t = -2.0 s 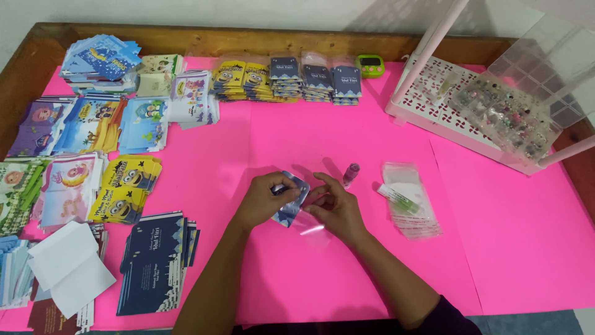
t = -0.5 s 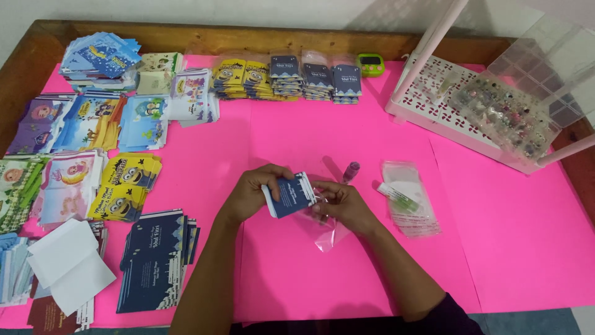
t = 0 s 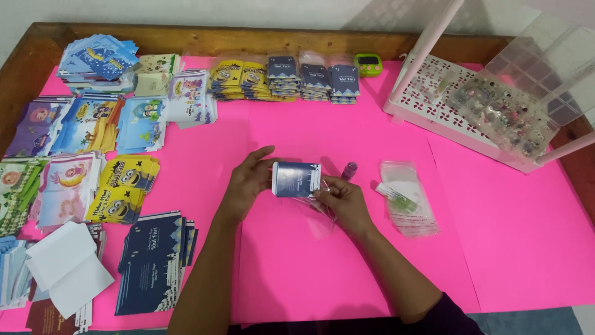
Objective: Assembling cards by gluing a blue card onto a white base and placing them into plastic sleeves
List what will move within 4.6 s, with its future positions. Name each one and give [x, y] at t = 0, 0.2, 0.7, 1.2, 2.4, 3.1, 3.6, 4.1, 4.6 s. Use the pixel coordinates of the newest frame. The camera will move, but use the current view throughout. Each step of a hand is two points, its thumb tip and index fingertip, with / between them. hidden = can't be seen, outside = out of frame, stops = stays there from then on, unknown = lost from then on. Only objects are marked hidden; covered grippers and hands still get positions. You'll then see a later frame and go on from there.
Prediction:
folded navy Idul Fitri envelopes: [296, 180] [290, 185] [287, 188] [290, 194] [305, 192] [308, 210] [307, 208] [307, 193] [309, 204]
clear plastic sleeve: [316, 214] [318, 215] [320, 215] [319, 218] [308, 218] [310, 220] [308, 214] [307, 196] [309, 200]
left hand: [269, 170]/[273, 148] [276, 177]/[283, 162] [269, 177]/[279, 154] [275, 179]/[287, 155] [294, 178]/[299, 169] [309, 194]/[306, 191] [304, 192]/[302, 188] [300, 181]/[300, 171] [307, 194]/[304, 181]
right hand: [319, 194]/[319, 179] [310, 198]/[310, 181] [308, 203]/[310, 187] [309, 203]/[307, 191] [311, 199]/[306, 180] [310, 201]/[308, 179] [309, 199]/[308, 173] [307, 206]/[302, 190] [307, 208]/[304, 192]

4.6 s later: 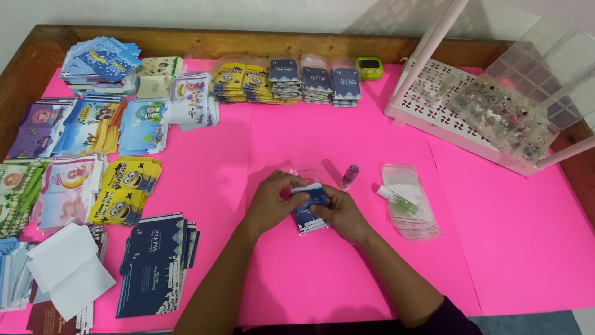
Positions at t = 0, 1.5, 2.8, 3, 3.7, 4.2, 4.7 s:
folded navy Idul Fitri envelopes: [310, 207] [304, 196] [291, 191] [287, 196] [290, 192] [296, 186] [299, 185]
clear plastic sleeve: [309, 204] [302, 191] [289, 188] [285, 192] [288, 184] [296, 179] [298, 178]
left hand: [307, 197]/[305, 184] [296, 186]/[295, 176] [275, 172]/[277, 170] [270, 175]/[270, 176] [261, 160]/[286, 154] [287, 178]/[283, 175] [276, 166]/[288, 163]
right hand: [307, 212]/[304, 196] [309, 210]/[304, 196] [335, 179]/[301, 188] [312, 205]/[302, 193] [307, 208]/[305, 195] [311, 201]/[309, 192] [314, 202]/[311, 193]

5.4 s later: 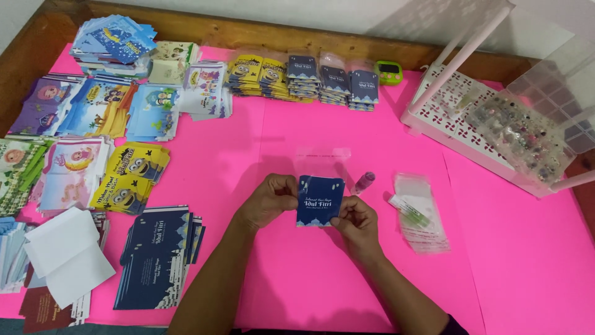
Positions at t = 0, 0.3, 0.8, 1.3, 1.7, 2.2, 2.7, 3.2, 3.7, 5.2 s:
folded navy Idul Fitri envelopes: [319, 201] [320, 204] [323, 202] [353, 208] [379, 164] [382, 83] [366, 92] stops
clear plastic sleeve: [320, 191] [321, 194] [324, 194] [358, 193] [382, 153] [384, 77] [366, 88] stops
left hand: [302, 204]/[298, 199] [304, 208]/[298, 201] [299, 173]/[306, 175] [304, 177]/[307, 173] [296, 168]/[299, 163] [298, 171]/[301, 166] [299, 172]/[304, 167] [300, 173]/[305, 168] [301, 172]/[305, 167] [314, 184]/[319, 180]
right hand: [329, 219]/[336, 211] [329, 220]/[336, 214] [333, 218]/[340, 213] [365, 235]/[368, 233] [388, 176]/[417, 187] [389, 95]/[395, 92] [380, 95]/[388, 92] [354, 115]/[394, 84] [355, 113]/[389, 81] [209, 216]/[212, 183]

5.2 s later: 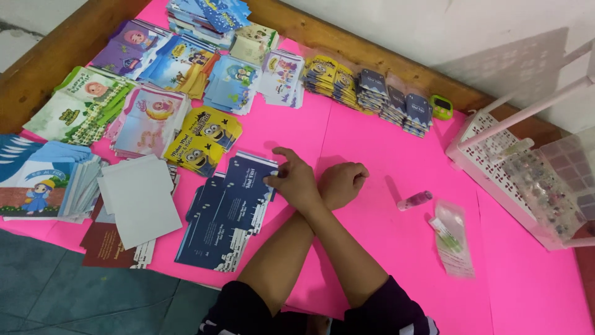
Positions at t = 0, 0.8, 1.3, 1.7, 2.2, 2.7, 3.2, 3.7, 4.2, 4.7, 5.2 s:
unfolded navy card with white back: hidden [359, 172] [365, 180] [358, 185] [367, 168] [374, 184] [374, 191] [374, 191] [373, 191] [372, 191] [370, 187]
purple glue stick: [415, 200] [415, 200] [415, 200] [415, 200] [409, 186] [407, 186] [419, 188] [394, 187] [392, 194] [392, 207] [363, 211]
left hand: [361, 178]/[366, 176] [318, 132]/[340, 137] [344, 168]/[344, 162] [339, 179]/[340, 178] [305, 146]/[322, 131] [362, 207]/[369, 160] [357, 213]/[371, 169] [355, 213]/[369, 171] [356, 213]/[369, 171] [356, 209]/[368, 171] [349, 197]/[366, 170]
right hand: [266, 182]/[273, 153] [378, 189]/[378, 187] [400, 198]/[405, 193] [407, 209]/[435, 173] [408, 194]/[429, 180] [406, 193]/[414, 182] [424, 190]/[449, 176] [391, 194]/[408, 179] [391, 204]/[396, 187] [393, 219]/[397, 202] [361, 221]/[364, 203]

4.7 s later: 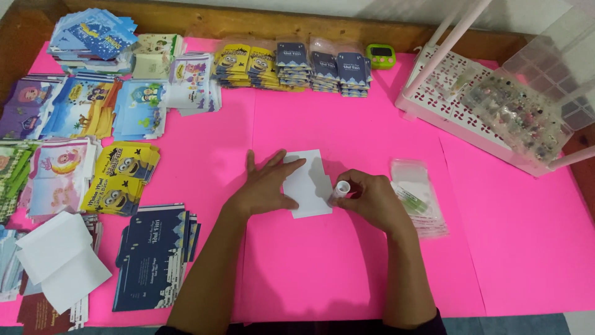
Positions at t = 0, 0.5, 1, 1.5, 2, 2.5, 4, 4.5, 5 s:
unfolded navy card with white back: [308, 183] [308, 179] [307, 180] [308, 183] [311, 176] [310, 175] [304, 190] [311, 182] [303, 171]
purple glue stick: [339, 192] [306, 206] [319, 203] [340, 199] [354, 183] [365, 172] stops
left hand: [297, 208]/[304, 162] [290, 195]/[303, 160] [295, 195]/[303, 161] [301, 196]/[306, 165] [326, 217]/[332, 177] [326, 218]/[326, 195] [298, 174]/[304, 151] [301, 228]/[317, 180] [301, 205]/[301, 201]
right hand: [338, 207]/[337, 187] [301, 220]/[299, 201] [319, 217]/[310, 198] [339, 212]/[336, 194] [357, 195]/[353, 168] [364, 179]/[379, 141] [318, 189]/[324, 152] [324, 180]/[327, 156] [320, 184]/[311, 166]

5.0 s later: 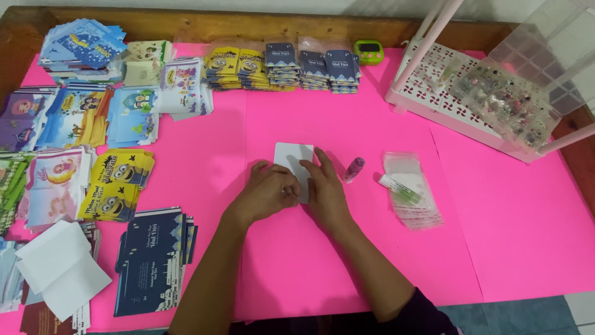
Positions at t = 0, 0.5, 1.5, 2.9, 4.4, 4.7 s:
left hand: [294, 203]/[294, 200] [294, 199]/[296, 192] [279, 195]/[281, 184] [262, 174]/[257, 143] [279, 200]/[279, 201] [275, 201]/[275, 202]
right hand: [311, 182]/[302, 164] [306, 203]/[302, 200] [303, 203]/[298, 201] [299, 208]/[287, 198] [300, 196]/[297, 194] [302, 190]/[296, 189]

